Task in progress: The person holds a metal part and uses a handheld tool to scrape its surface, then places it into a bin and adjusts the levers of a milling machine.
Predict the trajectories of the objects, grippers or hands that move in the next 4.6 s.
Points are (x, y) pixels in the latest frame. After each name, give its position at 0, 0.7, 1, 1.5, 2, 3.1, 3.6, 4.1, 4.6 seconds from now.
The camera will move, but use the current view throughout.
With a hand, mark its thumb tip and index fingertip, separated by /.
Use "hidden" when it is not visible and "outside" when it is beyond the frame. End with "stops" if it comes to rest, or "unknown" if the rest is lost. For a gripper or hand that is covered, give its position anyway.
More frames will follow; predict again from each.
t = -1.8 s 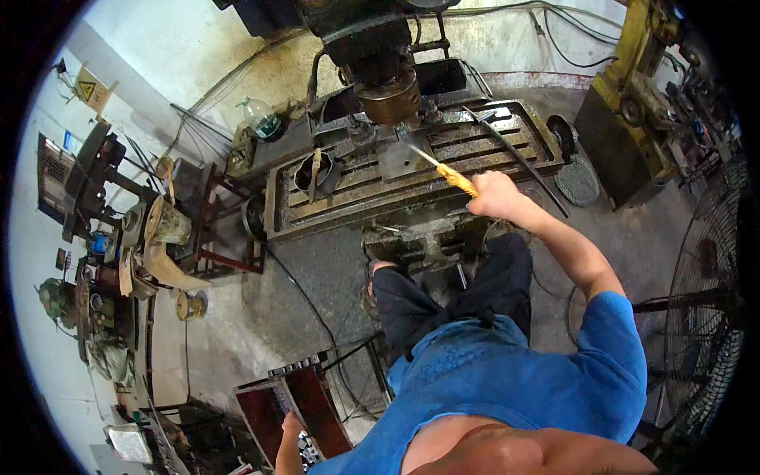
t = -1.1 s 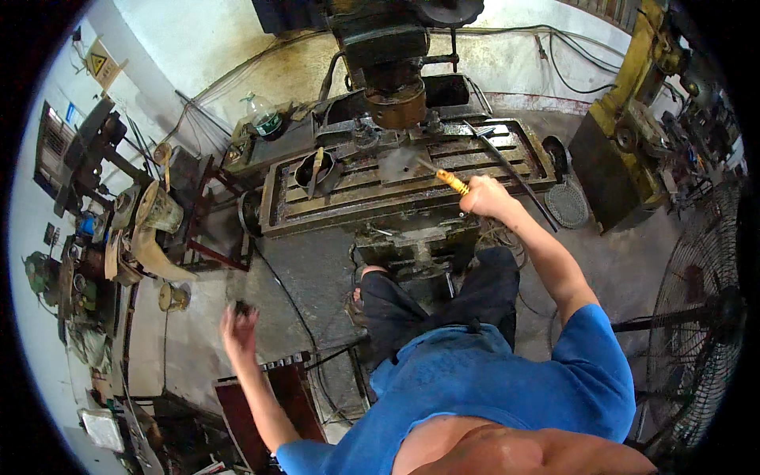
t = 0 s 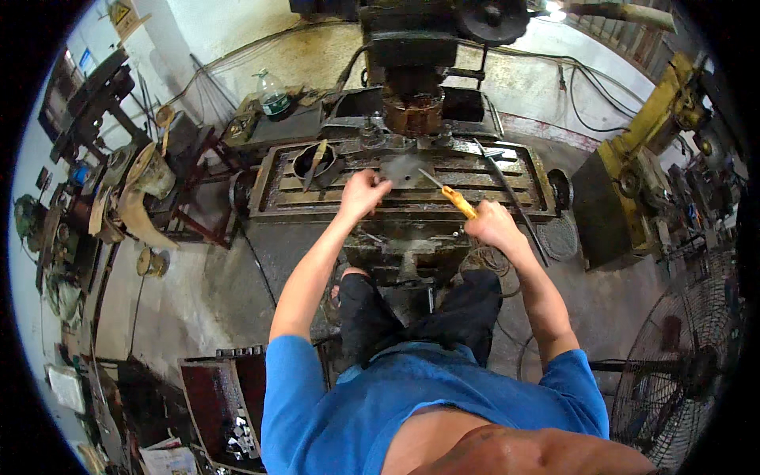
yellow air blow gun: (455, 198) (467, 223) (465, 228) stops
long machine feed lever with pale grip: (594, 9) (598, 10) (600, 10) (603, 11) (592, 79) (579, 88) (577, 85) (580, 88) (571, 96)
wooden-handled oil brush: (316, 163) (316, 163) (316, 163) (316, 163) (316, 163) (316, 163) (314, 159) (383, 147) (394, 151)
small metal block: (380, 178) (406, 162) (411, 155) (403, 148) (404, 150) (401, 150) hidden hidden hidden
left hand: (389, 183)/(378, 189) (405, 167)/(405, 158) (411, 162)/(409, 153) (407, 154)/(394, 149) (410, 156)/(393, 153) (406, 155)/(392, 147) (310, 181)/(304, 166) (379, 149)/(378, 147) (382, 156)/(381, 154)
right hand: (471, 224)/(478, 222) (473, 242)/(470, 235) (483, 245)/(481, 236) unknown

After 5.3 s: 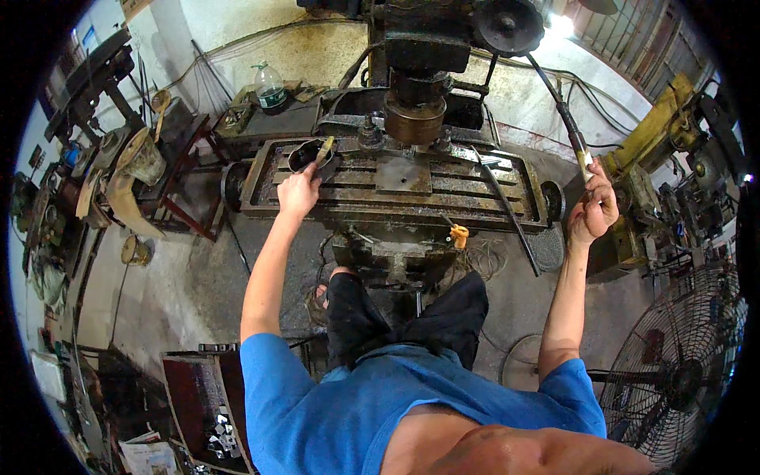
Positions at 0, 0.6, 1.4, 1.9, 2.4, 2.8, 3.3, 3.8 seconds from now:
yellow air blow gun: (458, 235) (458, 235) (458, 235) (458, 235) (458, 235) (458, 233) (434, 186) (362, 293)
long machine feed lever with pale grip: (565, 116) (588, 127) (585, 90) (604, 50) hidden hidden hidden (622, 41)
small metal block: hidden hidden hidden hidden hidden hidden (169, 307) (244, 260)
left hand: (318, 180)/(313, 165) (181, 326)/(171, 322) (231, 391)/(228, 391) (227, 394)/(224, 396) (227, 385)/(225, 388) (215, 381)/(216, 385) (159, 306)/(165, 299) (252, 264)/(244, 252)
right hand: (590, 202)/(592, 201) (618, 196)/(613, 168) (643, 143)/(635, 145) (671, 91)/(671, 65) (478, 262)/(480, 247) (450, 253)/(448, 244) (442, 206)/(448, 204) (401, 300)/(402, 285)

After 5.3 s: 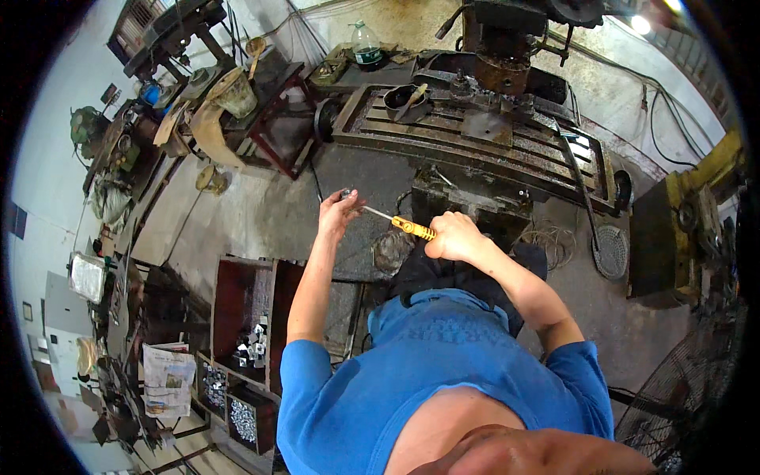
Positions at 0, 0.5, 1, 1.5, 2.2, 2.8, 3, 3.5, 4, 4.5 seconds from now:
yellow air blow gun: (410, 227) (492, 165) (476, 188) (534, 168) (534, 190) stops
long machine feed lever with pale grip: hidden hidden hidden hidden hidden (660, 55) (647, 66) (647, 71) (643, 81) (639, 91)
small metal block: (348, 197) (352, 198) (403, 174) (481, 124) (492, 113) (488, 111) (487, 112) (485, 111) (482, 108) hidden
left hand: (353, 192)/(353, 193) (353, 185)/(351, 191) (414, 159)/(405, 167) (481, 129)/(480, 119) (491, 119)/(487, 112) (490, 117)/(477, 112) (490, 117)/(477, 115) (490, 117)/(476, 115) (488, 114)/(476, 108) (327, 170)/(325, 160)
right hand: (439, 248)/(442, 238) (503, 199)/(511, 194) (507, 212)/(511, 207) (546, 185)/(542, 181) (555, 215)/(557, 196) unknown

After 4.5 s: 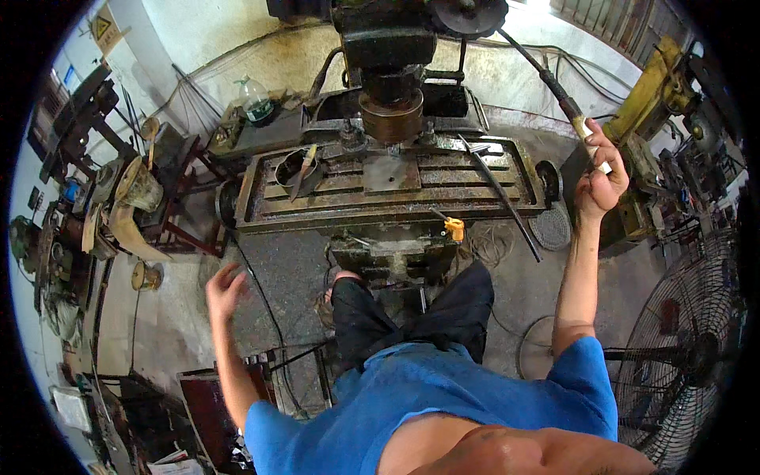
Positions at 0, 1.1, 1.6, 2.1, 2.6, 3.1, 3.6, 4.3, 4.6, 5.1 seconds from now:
yellow air blow gun: (454, 228) (454, 228) (454, 228) (454, 228) (454, 228) (484, 197) (416, 180) (358, 312) (390, 276) (427, 182)
long machine feed lever with pale grip: (556, 90) (555, 90) (558, 73) (585, 20) outside stops
small metal block: hidden hidden hidden (170, 370) (193, 308) (197, 306) (204, 321) (285, 285) (309, 256) (368, 171)
left hand: (242, 275)/(237, 263) (240, 404)/(239, 403) (238, 400)/(239, 402) (161, 373)/(166, 367) (184, 311)/(188, 306) (195, 308)/(192, 303) (197, 310)/(200, 310) (277, 279)/(282, 279) (304, 247)/(308, 245) (378, 176)/(369, 171)
right hand: (596, 171)/(596, 163) (595, 163)/(595, 159) (609, 141)/(607, 137) (650, 30)/(638, 17) (473, 236)/(470, 227) (472, 229)/(467, 219) (435, 199)/(441, 195) (399, 325)/(398, 312) (426, 290)/(428, 276) (449, 206)/(452, 203)

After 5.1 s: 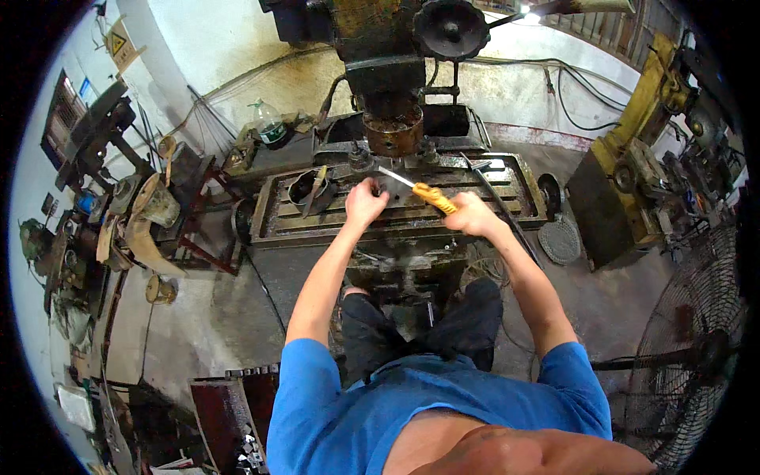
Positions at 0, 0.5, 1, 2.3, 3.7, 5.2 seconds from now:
yellow air blow gun: (431, 197) (459, 241) stops
long machine feed lever with pale grip: (564, 6) (564, 6) (564, 6) (550, 77) (541, 89) (543, 92)
wooden-handled oil brush: (315, 188) (315, 188) (315, 188) (315, 188) (315, 188) (380, 170)
small metal block: (378, 189) (393, 187) (398, 170) (378, 169) (395, 169) hidden
left hand: (387, 193)/(378, 189) (392, 191)/(391, 182) (400, 175)/(393, 170) (387, 177)/(380, 165) (399, 175)/(385, 173) (378, 173)/(377, 171)
right hand: (453, 220)/(456, 218) (468, 254)/(471, 249) (538, 186)/(534, 166) (611, 140)/(612, 131) (595, 157)/(602, 152) (597, 160)/(600, 150)

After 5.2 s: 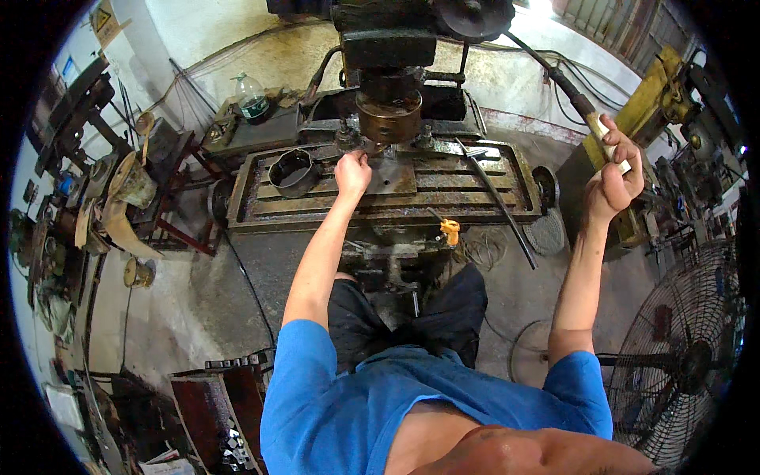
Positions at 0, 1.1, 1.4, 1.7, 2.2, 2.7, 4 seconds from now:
yellow air blow gun: (449, 229) (449, 229) (449, 229) (449, 229) (449, 229) (449, 229) (409, 168)
long machine feed lever with pale grip: (568, 89) (553, 102) (551, 98) (587, 118) (584, 87) (587, 46) hidden
wooden-handled oil brush: (367, 153) (299, 161) (295, 170) stops
left hand: (364, 156)/(364, 153) (297, 181)/(295, 170) (269, 195)/(258, 183) (191, 334)/(180, 329) (233, 418)/(226, 419) (222, 418)/(215, 418) (217, 306)/(225, 312)
right hand: (610, 167)/(614, 157) (581, 186)/(584, 184) (584, 180)/(586, 175) (608, 162)/(606, 144) (629, 123)/(622, 108) (678, 115)/(673, 89) (421, 191)/(427, 188)

